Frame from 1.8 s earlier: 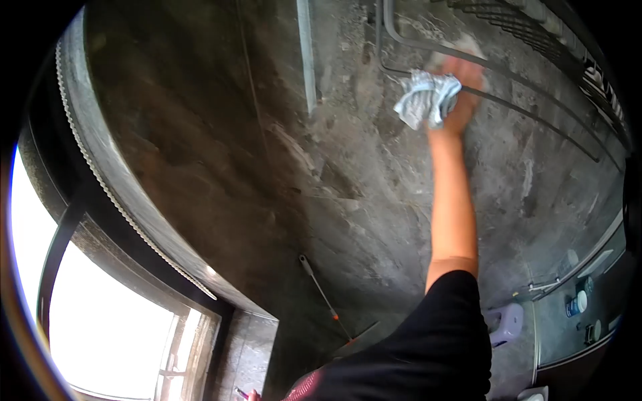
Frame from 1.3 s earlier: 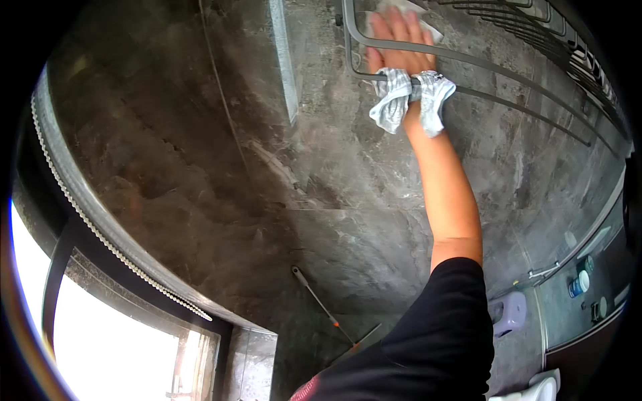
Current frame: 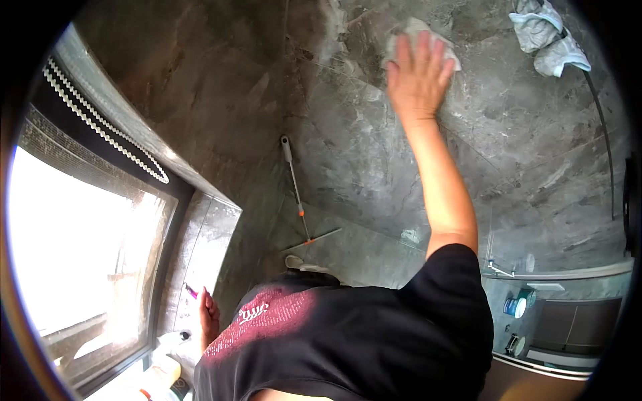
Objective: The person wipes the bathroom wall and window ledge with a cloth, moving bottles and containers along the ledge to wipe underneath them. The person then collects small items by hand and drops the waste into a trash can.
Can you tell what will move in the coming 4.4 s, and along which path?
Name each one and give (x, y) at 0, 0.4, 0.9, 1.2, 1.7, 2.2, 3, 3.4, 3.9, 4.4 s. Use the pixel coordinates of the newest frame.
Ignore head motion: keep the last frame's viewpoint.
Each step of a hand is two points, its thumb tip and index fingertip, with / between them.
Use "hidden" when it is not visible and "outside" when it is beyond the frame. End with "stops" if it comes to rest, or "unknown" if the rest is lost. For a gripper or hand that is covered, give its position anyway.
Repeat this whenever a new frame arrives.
white wiping cloth: (423, 45) (346, 74) (434, 114) (442, 123) (467, 148) (473, 154) (441, 145) (438, 139) (437, 142) (434, 135)
purple lighter: (192, 292) (204, 282) (202, 296) (205, 283) (207, 286) (214, 269) (200, 291) (200, 283) (204, 275) (207, 274)
left hand: (202, 289)/(204, 301) (216, 282)/(216, 294) (213, 294)/(214, 306) (218, 283)/(217, 295) (219, 286)/(218, 301) (227, 270)/(224, 286) (212, 289)/(212, 304) (211, 282)/(212, 297) (216, 276)/(215, 290) (219, 276)/(217, 292)
right hand: (385, 71)/(389, 43) (354, 100)/(340, 79) (422, 134)/(421, 116) (441, 139)/(435, 126) (463, 148)/(468, 150) (466, 153)/(469, 152) (452, 140)/(457, 141) (453, 137)/(454, 140) stops

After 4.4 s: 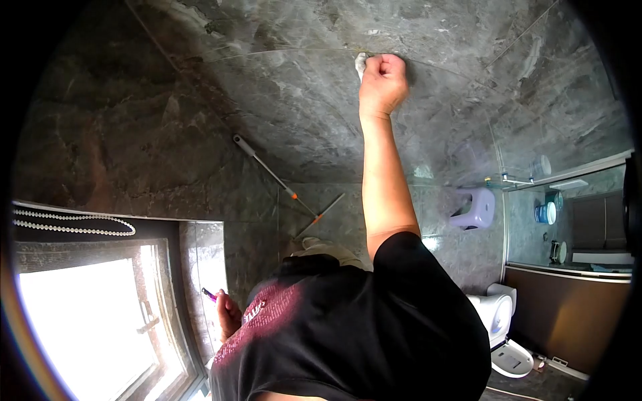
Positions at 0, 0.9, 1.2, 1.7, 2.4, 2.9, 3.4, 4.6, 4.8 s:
white wiping cloth: (361, 66) (347, 72) (363, 73) (360, 66) (364, 71) (342, 76) (349, 65) (340, 72) (348, 67)
right hand: (379, 58)/(382, 59) (364, 62)/(369, 64) (377, 63)/(389, 59) (374, 57)/(380, 59) (378, 60)/(382, 60) (357, 64)/(362, 64) (365, 56)/(368, 58) (354, 57)/(359, 58) (365, 54)/(370, 54)

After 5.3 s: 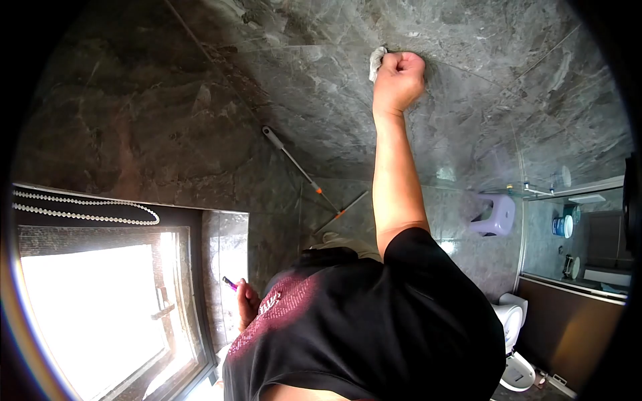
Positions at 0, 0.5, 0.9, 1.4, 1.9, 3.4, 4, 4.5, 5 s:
white wiping cloth: (377, 62) (380, 65) (372, 64) (373, 63) (379, 65) (301, 131) (225, 296) (238, 324) (222, 232)
purple lighter: (231, 284) (233, 280) (234, 283) (234, 282) (233, 277) (224, 283) (213, 304) (229, 329) (250, 377)
left hand: (242, 280)/(245, 295) (245, 277)/(248, 292) (244, 277)/(248, 293) (244, 278)/(247, 293) (244, 273)/(247, 289) (234, 278)/(239, 283) (217, 299)/(222, 295) (229, 331)/(240, 317) (249, 371)/(254, 363)
right hand: (395, 54)/(401, 59) (397, 54)/(403, 54) (390, 55)/(395, 57) (391, 53)/(395, 56) (394, 53)/(398, 56) (299, 114)/(296, 122) (222, 283)/(222, 282) (241, 326)/(237, 321) (229, 238)/(229, 235)

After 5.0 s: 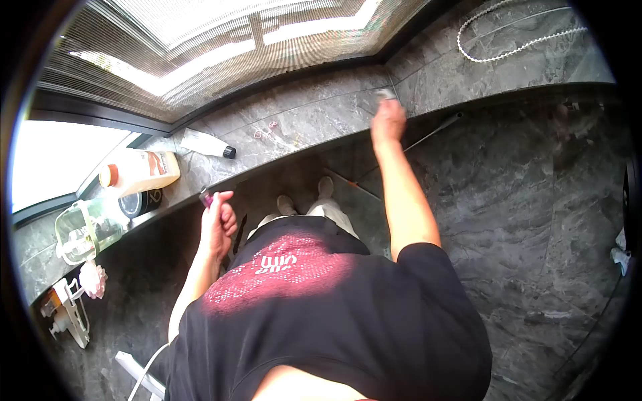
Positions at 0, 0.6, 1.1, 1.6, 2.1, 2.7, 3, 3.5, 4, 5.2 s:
white wiping cloth: (384, 96) (382, 66) (387, 89) (334, 80) (316, 86) (370, 78) (286, 90) (290, 97) (312, 104) (359, 103)
purple lighter: (207, 198) (218, 188) (217, 197) (236, 175) (214, 184) (195, 195) (194, 200) (196, 189) (198, 184) (171, 204)
left hand: (218, 193)/(232, 194) (228, 186)/(240, 190) (227, 193)/(238, 195) (247, 173)/(256, 178) (228, 182)/(235, 191) (210, 190)/(216, 197) (208, 195)/(214, 203) (210, 186)/(216, 193) (212, 182)/(217, 189) (184, 201)/(190, 206)
right hand: (381, 106)/(382, 105) (381, 75)/(382, 74) (390, 97)/(393, 97) (344, 84)/(343, 82) (328, 86)/(325, 84) (366, 77)/(366, 81) (293, 94)/(291, 91) (307, 99)/(304, 95) (324, 111)/(321, 107) (358, 115)/(358, 113)

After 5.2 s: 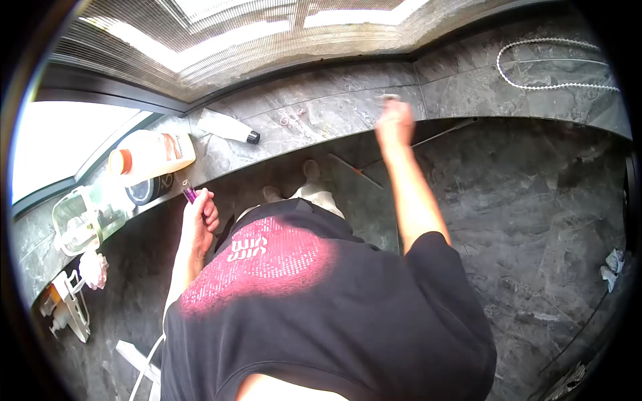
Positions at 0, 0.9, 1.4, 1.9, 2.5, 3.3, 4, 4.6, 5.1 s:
white wiping cloth: (389, 99) (380, 70) (385, 86) (353, 97) (312, 114) (340, 108) stops
purple lighter: (190, 192) (226, 183) (265, 143) (398, 77) (413, 79) stops
white tube with black cap: (228, 127) (228, 127) (228, 127) (228, 127) (228, 127) (269, 110) (385, 94) stops
left hand: (205, 189)/(210, 195) (220, 169)/(233, 175) (268, 129)/(272, 126) (403, 91)/(396, 83) (402, 122)/(411, 109) (275, 131)/(297, 113) (329, 89)/(333, 82) (286, 125)/(285, 117) (297, 125)/(296, 120)
right hand: (386, 111)/(387, 109) (374, 72)/(373, 74) (386, 91)/(383, 93) (348, 107)/(327, 98) (323, 125)/(321, 115) (347, 120)/(345, 111) stops

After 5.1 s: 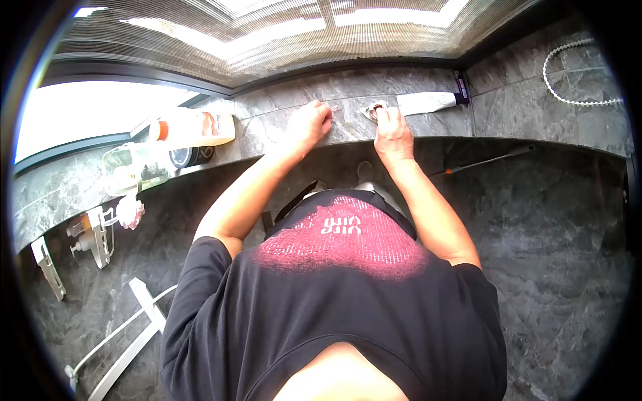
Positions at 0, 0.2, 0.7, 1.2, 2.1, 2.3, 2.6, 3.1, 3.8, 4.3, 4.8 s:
white wiping cloth: (374, 110) (374, 110) (375, 110) (377, 95) (353, 76) (311, 80) (269, 102) (310, 103) (309, 120) (428, 124) (344, 110)
small pink hair ties: (333, 109) (334, 109) (348, 123) (295, 124) (198, 202) hidden hidden hidden hidden hidden hidden
left hand: (329, 121)/(328, 116) (333, 113)/(331, 109) (345, 136)/(352, 128) (289, 120)/(292, 118) (195, 196)/(200, 194) (188, 208)/(194, 207) (183, 216)/(187, 215) (191, 212)/(195, 210) (203, 207)/(203, 207) (206, 184)/(207, 192) (198, 177)/(201, 198)
right hand: (382, 124)/(380, 111) (383, 123)/(380, 112) (382, 123)/(381, 113) (378, 105)/(377, 97) (356, 83)/(354, 79) (311, 93)/(310, 90) (269, 104)/(267, 97) (318, 105)/(316, 97) (315, 129)/(313, 128) (433, 132)/(431, 127) (349, 118)/(348, 109)

